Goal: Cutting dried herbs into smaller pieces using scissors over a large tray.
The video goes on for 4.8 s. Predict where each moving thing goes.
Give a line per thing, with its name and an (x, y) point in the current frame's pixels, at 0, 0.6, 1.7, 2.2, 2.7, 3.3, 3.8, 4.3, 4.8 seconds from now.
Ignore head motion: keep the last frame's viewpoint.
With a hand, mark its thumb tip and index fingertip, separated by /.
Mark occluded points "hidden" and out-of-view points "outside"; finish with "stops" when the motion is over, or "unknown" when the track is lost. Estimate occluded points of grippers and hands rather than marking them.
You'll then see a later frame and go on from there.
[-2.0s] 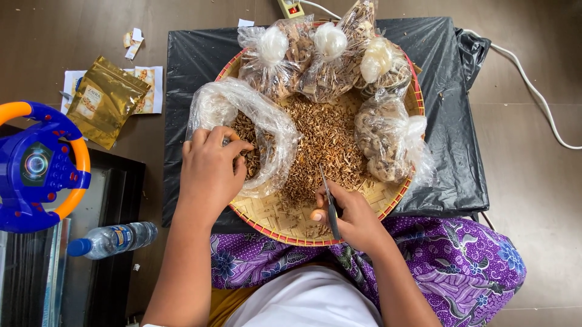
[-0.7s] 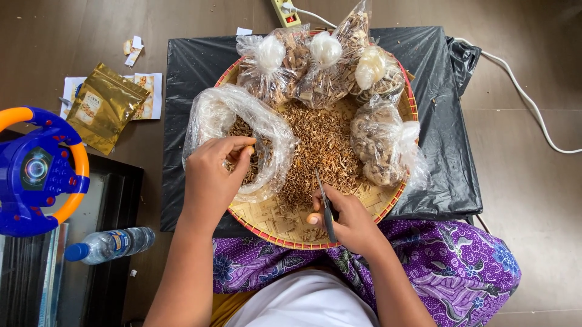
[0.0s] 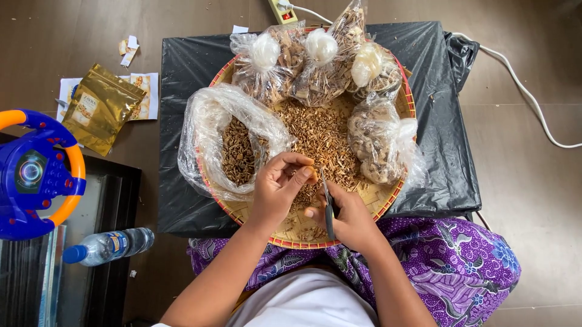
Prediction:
small dried herb piece: (316, 167) (317, 170) (313, 171) (318, 175) (323, 180) (320, 175) (319, 175) (319, 174) (319, 183)
left hand: (309, 170)/(312, 165) (309, 174)/(309, 168) (306, 172)/(305, 166) (315, 178)/(313, 173) (320, 184)/(318, 178) (317, 180)/(316, 175) (316, 178)/(315, 174) (315, 177)/(315, 174) (320, 186)/(320, 159)
right hand: (305, 211)/(323, 211) (306, 214)/(324, 207) (304, 220)/(320, 207) (305, 222)/(317, 205) (306, 213)/(321, 208) (304, 219)/(321, 208) (303, 219)/(322, 208) (304, 212)/(322, 207) (308, 226)/(326, 219)

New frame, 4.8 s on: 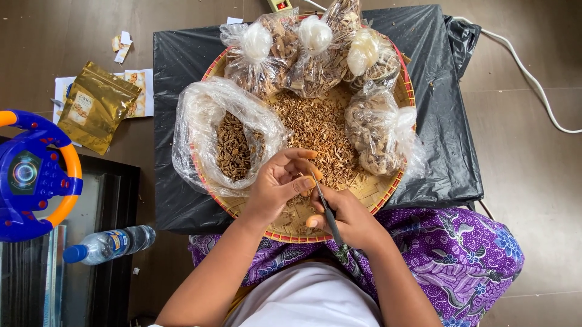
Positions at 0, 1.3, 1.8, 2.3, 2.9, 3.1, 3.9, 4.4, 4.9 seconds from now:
small dried herb piece: hidden hidden hidden hidden hidden hidden hidden (268, 153) (313, 168)
left hand: (315, 182)/(314, 154) (313, 186)/(316, 167) (302, 167)/(303, 158) (228, 143)/(239, 138) (227, 156)/(233, 155) (228, 158)/(234, 152) (237, 144)/(240, 143) (264, 151)/(262, 152) (308, 170)/(310, 170)
right hand: (305, 222)/(322, 215) (306, 230)/(327, 223) (302, 215)/(315, 207) (302, 216)/(312, 206) (302, 216)/(312, 206) (302, 216)/(312, 208) (302, 216)/(312, 208) (302, 217)/(312, 207) (304, 221)/(312, 203)

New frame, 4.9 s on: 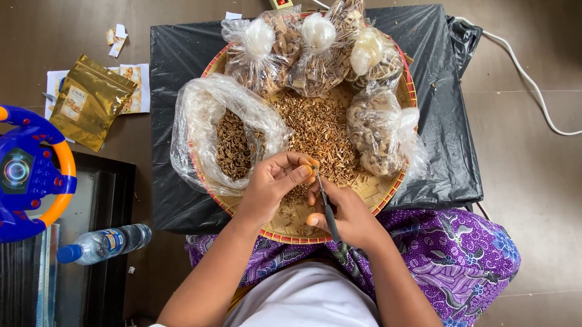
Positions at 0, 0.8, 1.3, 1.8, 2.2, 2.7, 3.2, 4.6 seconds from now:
small dried herb piece: (315, 167) (316, 173) (315, 173) (310, 176) (309, 178) (306, 175) (308, 177) (309, 180)
left hand: (309, 169)/(311, 169) (316, 178)/(311, 176) (313, 176)/(310, 174) (310, 177)/(304, 167) (308, 179)/(303, 160) (304, 174)/(300, 158) (305, 175)/(305, 149) (310, 182)/(302, 135)
right hand: (304, 220)/(312, 202) (307, 212)/(322, 208) (304, 221)/(320, 210) (303, 226)/(316, 211) (303, 232)/(314, 215) (301, 232)/(314, 216) (302, 232)/(315, 217) (306, 229)/(317, 217)

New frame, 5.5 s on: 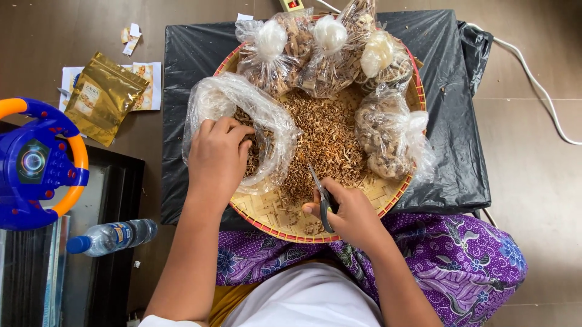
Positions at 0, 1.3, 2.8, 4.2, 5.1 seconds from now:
black-handled scissors: (322, 197) (326, 195) (338, 200) stops
small dried herb piece: hidden (273, 135) (330, 171) (327, 172) (325, 169)
left hand: (247, 145)/(250, 136) (270, 134)/(276, 131) (327, 179)/(326, 171) (325, 177)/(321, 171) (323, 173)/(320, 166)
right hand: (306, 209)/(318, 205) (307, 206)/(318, 203) (318, 211)/(324, 203) (315, 209)/(326, 207) (314, 207)/(327, 207)

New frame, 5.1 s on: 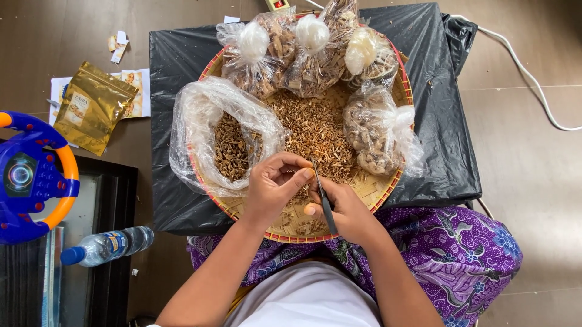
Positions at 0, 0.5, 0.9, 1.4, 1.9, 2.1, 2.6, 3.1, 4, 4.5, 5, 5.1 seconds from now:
black-handled scissors: (324, 198) (325, 200) (324, 197) (322, 202) (322, 199) (322, 200) (321, 198) (322, 200) (324, 207) (329, 200) (312, 198) (312, 198)
left hand: (311, 174)/(308, 167) (311, 170)/(309, 167) (310, 170)/(308, 169) (312, 176)/(310, 174) (310, 175)/(307, 173) (310, 175)/(308, 174) (306, 173)/(305, 173) (307, 169)/(305, 167) (313, 183)/(314, 150) (303, 164)/(306, 141) (223, 145)/(230, 141) (228, 153)/(234, 147)
right hand: (304, 208)/(317, 207) (302, 212)/(314, 205) (303, 205)/(317, 206) (299, 215)/(310, 206) (300, 208)/(315, 208) (300, 213)/(314, 208) (299, 208)/(316, 209) (301, 212)/(317, 208) (312, 227)/(319, 219) (307, 211)/(313, 203) (295, 211)/(308, 193) (296, 212)/(305, 200)

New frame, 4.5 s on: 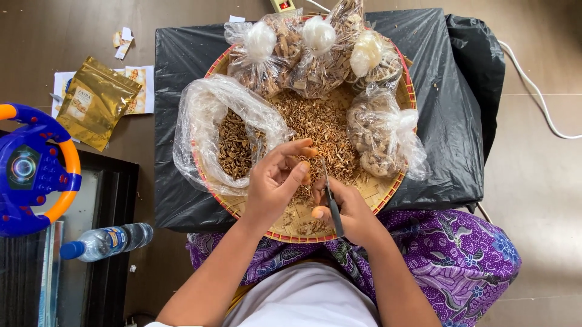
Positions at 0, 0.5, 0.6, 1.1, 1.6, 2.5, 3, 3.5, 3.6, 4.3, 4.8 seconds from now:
black-handled scissors: (332, 201) (315, 198) (315, 198) (315, 200) (331, 208) (330, 205) stops
small dried herb piece: hidden hidden hidden hidden (305, 165) (319, 171) (319, 173) (319, 174) (319, 174) (318, 173) (317, 170)
left hand: (308, 164)/(311, 141) (227, 143)/(234, 139) (233, 151)/(238, 145) (240, 146)/(242, 145) (298, 169)/(300, 165) (317, 176)/(313, 173) (316, 176)/(312, 174) (318, 178)/(313, 176) (317, 178)/(313, 176) (317, 178)/(313, 176) (316, 169)/(315, 169)
right hand: (310, 211)/(317, 203) (298, 211)/(311, 193) (299, 212)/(309, 200) (300, 214)/(308, 204) (305, 224)/(323, 209) (307, 205)/(323, 208) (306, 203)/(322, 206) (307, 205)/(322, 207) (306, 204)/(321, 207) (304, 207)/(322, 209) (304, 209)/(321, 206)

